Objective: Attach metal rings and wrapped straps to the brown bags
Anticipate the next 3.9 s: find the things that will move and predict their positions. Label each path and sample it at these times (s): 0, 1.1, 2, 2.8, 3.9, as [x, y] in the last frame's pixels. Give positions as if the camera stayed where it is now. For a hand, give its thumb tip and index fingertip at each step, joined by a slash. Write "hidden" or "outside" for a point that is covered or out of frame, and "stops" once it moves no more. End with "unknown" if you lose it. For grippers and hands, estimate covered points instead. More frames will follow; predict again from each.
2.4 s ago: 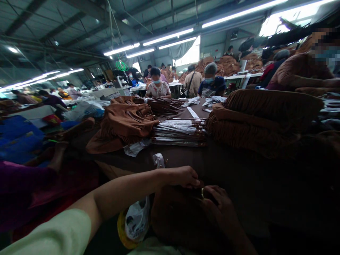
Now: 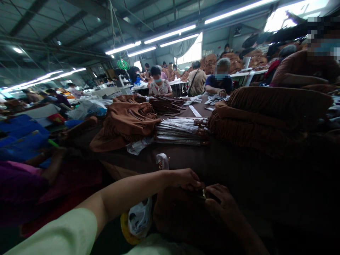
left hand: [206, 188]/[198, 189] [203, 199]/[199, 200] [207, 194]/[199, 189] [210, 185]/[203, 191] [205, 195]/[194, 198]
right hand: [207, 198]/[204, 191] [204, 205]/[203, 191] [206, 196]/[203, 190] [204, 200]/[204, 193] [205, 209]/[202, 200]

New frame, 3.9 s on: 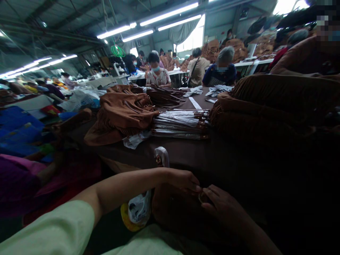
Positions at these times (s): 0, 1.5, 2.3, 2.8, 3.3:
brown fringed bag with wrapped strap: [178, 211] [159, 224] [142, 225] [147, 219] [154, 215]
left hand: [204, 192]/[193, 193] [170, 204]/[169, 209] [149, 206]/[148, 211] [157, 202]/[155, 209] [159, 200]/[155, 206]
right hand: [204, 204]/[201, 195] [175, 210]/[174, 198] [148, 206]/[156, 209] [153, 198]/[162, 201] [161, 198]/[165, 201]

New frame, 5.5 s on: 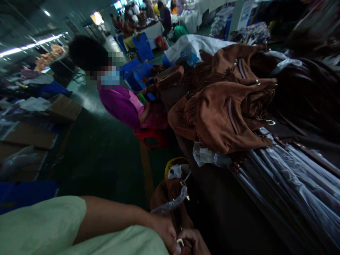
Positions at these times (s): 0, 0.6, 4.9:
brown fringed bag with wrapped strap: [170, 205] [108, 176] [106, 178]
left hand: [179, 254]/[171, 254] [93, 192]/[91, 192] [83, 194]/[89, 185]

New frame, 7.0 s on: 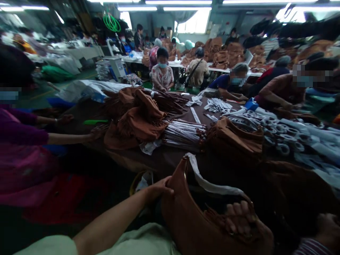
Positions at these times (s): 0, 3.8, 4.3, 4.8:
brown fringed bag with wrapped strap: [199, 223] hidden hidden [211, 144]

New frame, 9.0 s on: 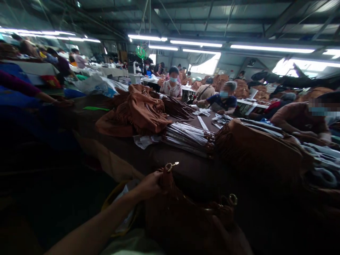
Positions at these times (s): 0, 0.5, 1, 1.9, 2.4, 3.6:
brown bag with metal rings: [186, 221] [177, 206] [181, 208] [183, 213] [184, 215] [179, 216]
left hand: [168, 192]/[170, 178] [167, 173]/[166, 167] [184, 182]/[182, 176] [190, 186]/[187, 187] [195, 195]/[190, 195] [191, 206]/[190, 199]

